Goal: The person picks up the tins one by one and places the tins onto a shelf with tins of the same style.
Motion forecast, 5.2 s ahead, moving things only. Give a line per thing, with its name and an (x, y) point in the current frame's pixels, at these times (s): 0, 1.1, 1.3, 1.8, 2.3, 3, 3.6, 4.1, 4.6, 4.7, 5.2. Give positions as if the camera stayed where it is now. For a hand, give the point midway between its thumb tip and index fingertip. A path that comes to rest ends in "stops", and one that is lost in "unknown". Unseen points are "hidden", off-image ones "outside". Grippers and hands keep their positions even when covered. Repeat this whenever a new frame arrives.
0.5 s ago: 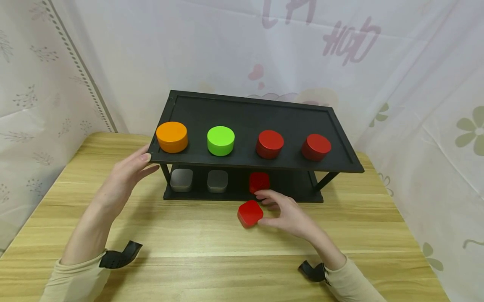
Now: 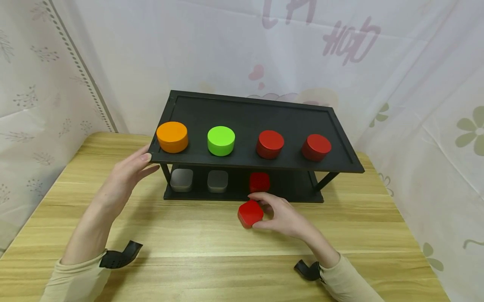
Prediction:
red rounded square tin: (250, 214) (250, 215) (251, 214) (255, 213) (264, 214) (277, 212) (284, 208) (291, 204) (297, 196) (297, 195) (299, 189)
right hand: (245, 213) (244, 215) (245, 215) (249, 215) (258, 215) (271, 214) (279, 211) (286, 204) (291, 195) (292, 193) (293, 188)

